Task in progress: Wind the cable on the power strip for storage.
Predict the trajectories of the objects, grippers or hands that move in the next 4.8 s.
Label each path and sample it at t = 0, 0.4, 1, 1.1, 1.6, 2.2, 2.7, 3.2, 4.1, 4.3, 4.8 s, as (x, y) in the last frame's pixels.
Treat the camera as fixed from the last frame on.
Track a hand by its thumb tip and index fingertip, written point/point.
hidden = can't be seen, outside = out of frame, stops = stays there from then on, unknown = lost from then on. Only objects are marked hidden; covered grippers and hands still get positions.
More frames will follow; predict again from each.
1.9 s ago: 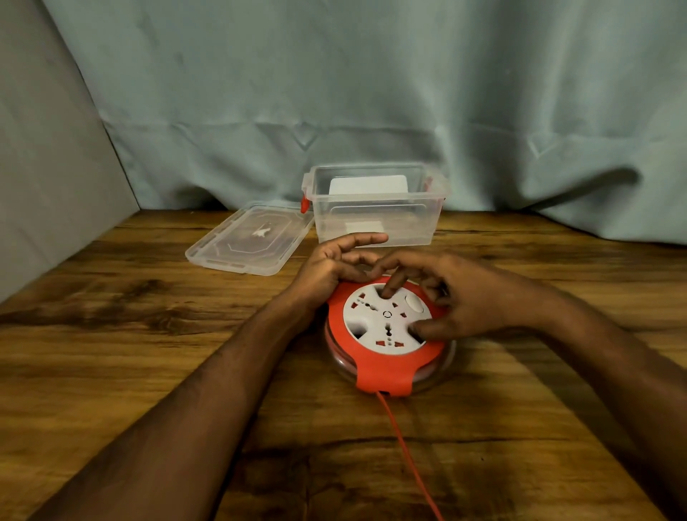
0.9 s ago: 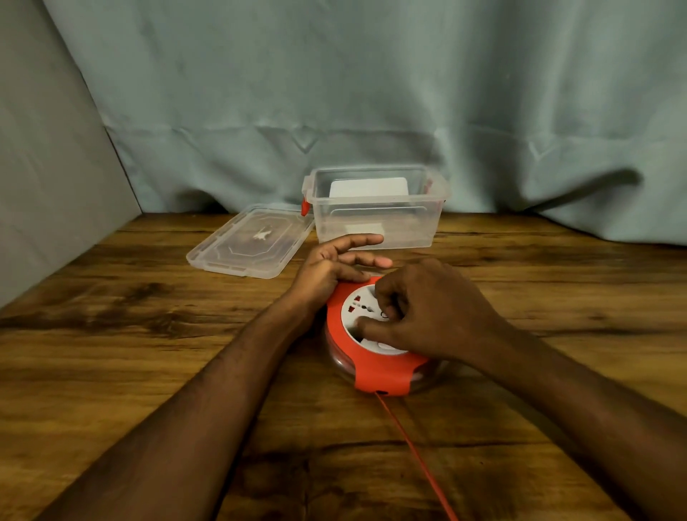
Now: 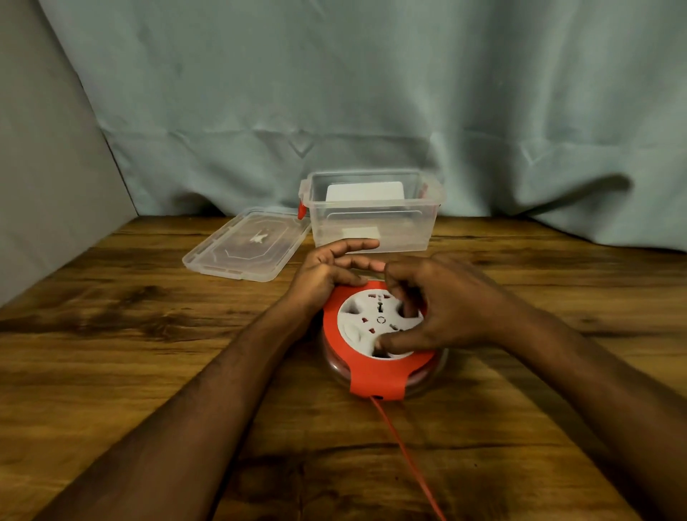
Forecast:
right hand: (376, 351)/(404, 308) (363, 325)/(397, 317) (403, 330)/(365, 261) (404, 334)/(369, 261) (379, 354)/(397, 302) (377, 320)/(368, 304) (400, 347)/(366, 261) (382, 354)/(407, 314) (358, 322)/(389, 313) (403, 331)/(372, 296) (397, 348)/(390, 274)

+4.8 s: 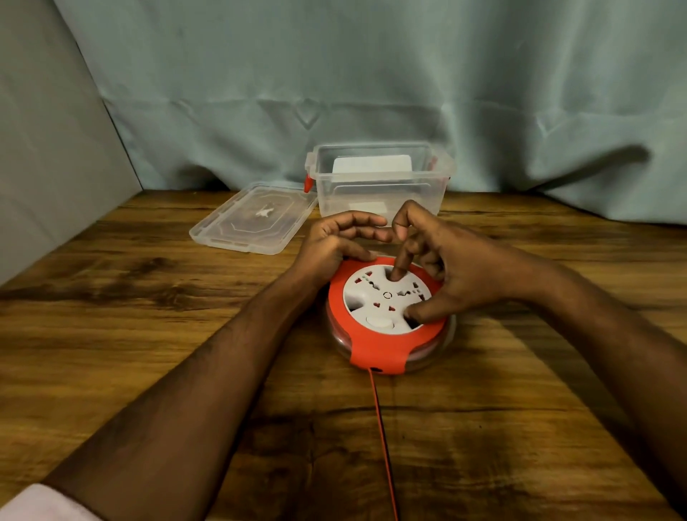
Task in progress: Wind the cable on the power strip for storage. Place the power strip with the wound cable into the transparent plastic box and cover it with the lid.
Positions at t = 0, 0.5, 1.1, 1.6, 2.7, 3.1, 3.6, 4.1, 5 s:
round red and white power strip reel: (388, 305) (390, 297) (390, 299) (399, 294) (406, 323) (404, 339) (404, 339) (405, 331) (414, 107)
transparent plastic box with red latches: (379, 185) (379, 185) (379, 185) (379, 185) (379, 185) (381, 181) (392, 212) (392, 235) (391, 235)
left hand: (366, 259)/(379, 226) (365, 258)/(378, 228) (365, 258)/(382, 223) (370, 252)/(381, 215) (388, 278)/(410, 267) (345, 173)/(332, 148) (361, 209)/(347, 202) (348, 263)/(313, 226) (339, 253)/(312, 218)
right hand: (404, 318)/(398, 245) (366, 303)/(410, 283) (415, 306)/(383, 243) (400, 314)/(412, 247) (389, 285)/(426, 281) (426, 192)/(452, 169) (429, 241)/(446, 210) (410, 322)/(455, 300) (423, 96)/(467, 1)

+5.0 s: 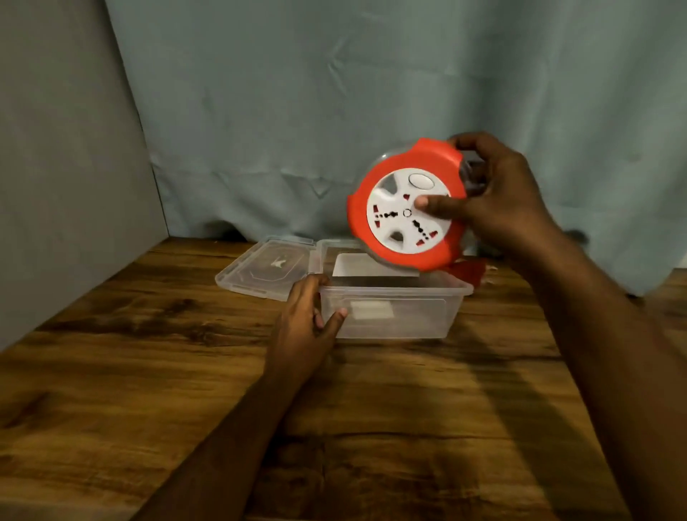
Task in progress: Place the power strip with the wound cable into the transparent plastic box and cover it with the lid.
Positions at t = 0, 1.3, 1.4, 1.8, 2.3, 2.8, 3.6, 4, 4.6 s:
round red and white power strip reel: (408, 207) (374, 286) stops
transparent plastic lid: (272, 267) (272, 267) (271, 267) (262, 244) (382, 227) (383, 265) stops
left hand: (347, 305)/(327, 276) (293, 301)/(299, 262) (282, 313)/(291, 282) (275, 208)/(269, 202) (298, 172)/(319, 185) (335, 244)/(318, 228) (318, 246)/(316, 251) (320, 248)/(327, 270) (320, 244)/(310, 248)
right hand: (414, 205)/(442, 150) (418, 267)/(407, 277) (419, 268)/(408, 279) (407, 272)/(406, 281) (485, 210)/(492, 197) (436, 248)/(436, 233) (432, 252)/(471, 254) (434, 252)/(458, 260) (459, 252)/(462, 249)

